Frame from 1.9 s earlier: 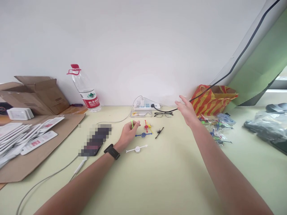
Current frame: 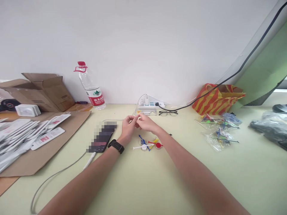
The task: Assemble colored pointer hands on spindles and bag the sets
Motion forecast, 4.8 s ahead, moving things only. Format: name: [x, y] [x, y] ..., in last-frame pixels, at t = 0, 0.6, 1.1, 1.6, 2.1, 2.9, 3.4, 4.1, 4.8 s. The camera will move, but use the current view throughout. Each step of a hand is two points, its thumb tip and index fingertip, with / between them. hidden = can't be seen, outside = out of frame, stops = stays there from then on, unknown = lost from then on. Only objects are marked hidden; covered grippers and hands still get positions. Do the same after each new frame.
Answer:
green pointer stick: hidden hidden [143, 121] [140, 131] [147, 134] stops
blue pointer stick: [143, 142] [143, 142] [143, 142] [146, 128] [149, 117] [148, 117] [148, 117] [151, 129] [152, 130]
yellow pointer stick: [155, 141] [155, 141] [155, 141] [155, 141] [155, 141] [155, 141] [155, 141] [155, 141] [149, 124]
blue round disc: [143, 142] [143, 142] [143, 142] [146, 128] [148, 117] [144, 122] [142, 124] [141, 128] [141, 128]
yellow round disc: hidden [159, 140] [159, 140] [159, 140] [159, 140] [159, 140] [159, 140] [159, 140] [150, 124]
left hand: [140, 117]/[137, 121] [144, 118]/[141, 124] [142, 118]/[139, 125] [136, 123]/[137, 121] [144, 115]/[145, 118] [144, 121]/[142, 122] [144, 123]/[141, 124] [144, 131]/[143, 129] [145, 127]/[144, 119]
right hand: [137, 123]/[135, 121] [140, 123]/[141, 121] [141, 125]/[142, 124] [145, 145]/[142, 139] [145, 121]/[143, 109] [142, 122]/[142, 122] [145, 121]/[145, 121] [150, 133]/[150, 128] [149, 123]/[146, 120]

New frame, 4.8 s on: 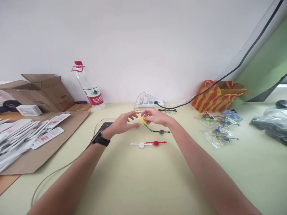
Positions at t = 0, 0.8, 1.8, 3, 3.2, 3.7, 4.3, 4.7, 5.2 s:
yellow pointer stick: [143, 121] [139, 116] hidden hidden hidden hidden hidden [141, 127] [141, 127]
white pointer stick: [141, 144] [141, 144] [141, 144] [145, 121] hidden hidden hidden [142, 130] [142, 130]
black pointer stick: [161, 131] [161, 131] [161, 131] [161, 131] [161, 131] [161, 131] [161, 131] [161, 131] [153, 119]
yellow round disc: [143, 121] [138, 117] [130, 126] hidden hidden hidden hidden hidden [130, 127]
white round disc: [142, 145] [142, 145] [142, 145] [139, 132] [135, 129] stops
black round disc: [161, 132] [161, 132] [161, 132] [161, 132] [161, 132] [161, 132] [161, 132] [161, 132] [152, 125]
left hand: [141, 125]/[141, 117] [139, 121]/[139, 120] [130, 130]/[131, 127] [141, 134]/[141, 133] [138, 133]/[138, 130] [136, 132]/[136, 126] [135, 130]/[135, 126] [134, 130]/[134, 124] [139, 121]/[137, 118]
right hand: [145, 121]/[142, 118] [138, 120]/[139, 116] [142, 147]/[142, 138] [143, 125]/[145, 122] [143, 129]/[144, 125] [140, 129]/[135, 125] [137, 130]/[136, 127] [153, 130]/[153, 124] [153, 124]/[153, 121]

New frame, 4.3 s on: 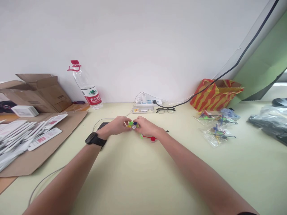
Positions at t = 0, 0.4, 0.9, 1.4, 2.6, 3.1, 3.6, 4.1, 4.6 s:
black pointer stick: [159, 131] [159, 131] [150, 119] [138, 119] [144, 125] stops
red pointer stick: [152, 138] [152, 138] [152, 138] [152, 138] [152, 138] [155, 138] [152, 133] [147, 128] [145, 127]
black round disc: [160, 131] [160, 131] [150, 125] [137, 116] [123, 136] [113, 135] [134, 138] [132, 133] [131, 133]
red round disc: [153, 139] [153, 139] [153, 139] [153, 139] [153, 139] [154, 138] [151, 134] [146, 128] [144, 128]
left hand: [133, 129]/[134, 125] [132, 130]/[132, 124] [136, 121]/[135, 117] [138, 117]/[138, 115] [132, 133]/[131, 132] [111, 139]/[115, 134] [131, 140]/[135, 139] [132, 136]/[134, 135] [131, 136]/[131, 135]
right hand: [135, 129]/[134, 127] [151, 130]/[151, 123] [151, 123]/[150, 121] [135, 112]/[137, 113] [143, 128]/[143, 124] [155, 149]/[155, 138] [155, 139]/[154, 136] [147, 133]/[145, 127] [147, 133]/[144, 128]

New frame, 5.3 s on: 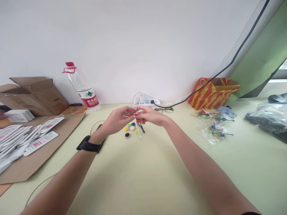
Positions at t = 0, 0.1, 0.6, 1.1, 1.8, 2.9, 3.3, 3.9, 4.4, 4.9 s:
green pointer stick: [139, 133] [139, 133] [139, 133] [139, 133] [138, 132] [136, 134] [136, 133] [134, 131] stops
blue pointer stick: [142, 128] [142, 128] [142, 128] [142, 128] hidden hidden [136, 128] hidden hidden [135, 128]
black pointer stick: [143, 128] [143, 128] [143, 128] [143, 128] hidden hidden [137, 130] hidden hidden [138, 131]
red pointer stick: [137, 116] [136, 116] [136, 117] hidden hidden hidden hidden hidden hidden [138, 131]
red round disc: [138, 124] [138, 123] [136, 119] [136, 137] [132, 134] [131, 132] stops
left hand: [138, 117]/[138, 114] [137, 117]/[137, 115] [138, 121]/[137, 119] [137, 139]/[138, 138] [132, 135]/[130, 123] [133, 134]/[127, 122] [134, 135]/[127, 120] [135, 138]/[127, 119] stops
right hand: [136, 118]/[135, 115] [136, 115]/[135, 114] [137, 119]/[136, 117] [141, 125]/[141, 121] [137, 131]/[137, 126] [133, 128]/[134, 128] [137, 125]/[136, 124] [137, 123]/[132, 122] [136, 128]/[132, 124] [137, 128]/[135, 122]

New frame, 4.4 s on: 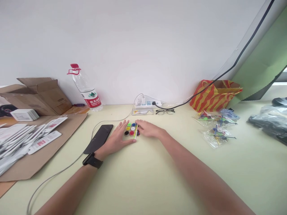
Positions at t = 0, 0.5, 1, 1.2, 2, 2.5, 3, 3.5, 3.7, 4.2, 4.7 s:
clear plastic bag: [216, 137] [216, 137] [216, 137] [216, 137] [203, 141] [165, 122] [174, 102] hidden hidden hidden hidden
blue pointer stick: hidden hidden hidden hidden hidden hidden hidden [154, 129] [153, 129] [149, 124] [144, 119]
blue round disc: hidden hidden hidden hidden hidden hidden [153, 131] [154, 131] [152, 129] [148, 124] [143, 118]
green pointer with disc: hidden hidden hidden hidden hidden hidden [158, 128] [166, 130] stops
left hand: [135, 140]/[129, 121] [136, 141]/[130, 122] [135, 138]/[130, 122] [136, 137]/[131, 120] [167, 138]/[161, 126] [162, 128]/[158, 119] [162, 133]/[157, 119] [156, 131]/[157, 126] [154, 130]/[156, 127] [155, 127]/[153, 124] [149, 120]/[145, 117]
right hand: [138, 129]/[133, 125] [139, 129]/[136, 123] [137, 125]/[137, 121] [148, 119]/[147, 115] [204, 137]/[207, 137] [170, 114]/[165, 112] [190, 93]/[185, 90] [200, 111]/[198, 110] [188, 109]/[186, 106] [159, 128]/[154, 128] [149, 119]/[147, 119]

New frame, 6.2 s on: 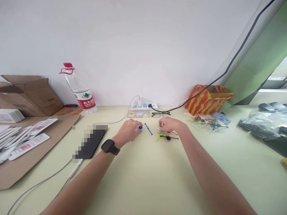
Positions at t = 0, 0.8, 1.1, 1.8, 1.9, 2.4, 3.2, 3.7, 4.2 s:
white pointer stick: [160, 127] [167, 118] [167, 115] [146, 116] [144, 116] [146, 115] [153, 123] [153, 123] hidden
green pointer with disc: [161, 135] [161, 135] [161, 135] [161, 135] [161, 135] [161, 135] [161, 134] [155, 126] [146, 116]
left hand: [141, 129]/[143, 128] [140, 130]/[142, 133] [144, 127]/[145, 121] [147, 117]/[146, 113] [145, 116]/[143, 112] [147, 119]/[147, 115] [143, 128]/[144, 129] [144, 127]/[146, 124] [148, 120]/[149, 115]
right hand: [162, 132]/[161, 128] [168, 116]/[164, 113] [172, 120]/[165, 116] [146, 113]/[146, 113] [145, 112]/[144, 115] [145, 119]/[145, 118] [164, 133]/[162, 131] [161, 128]/[160, 126] [147, 118]/[147, 116]

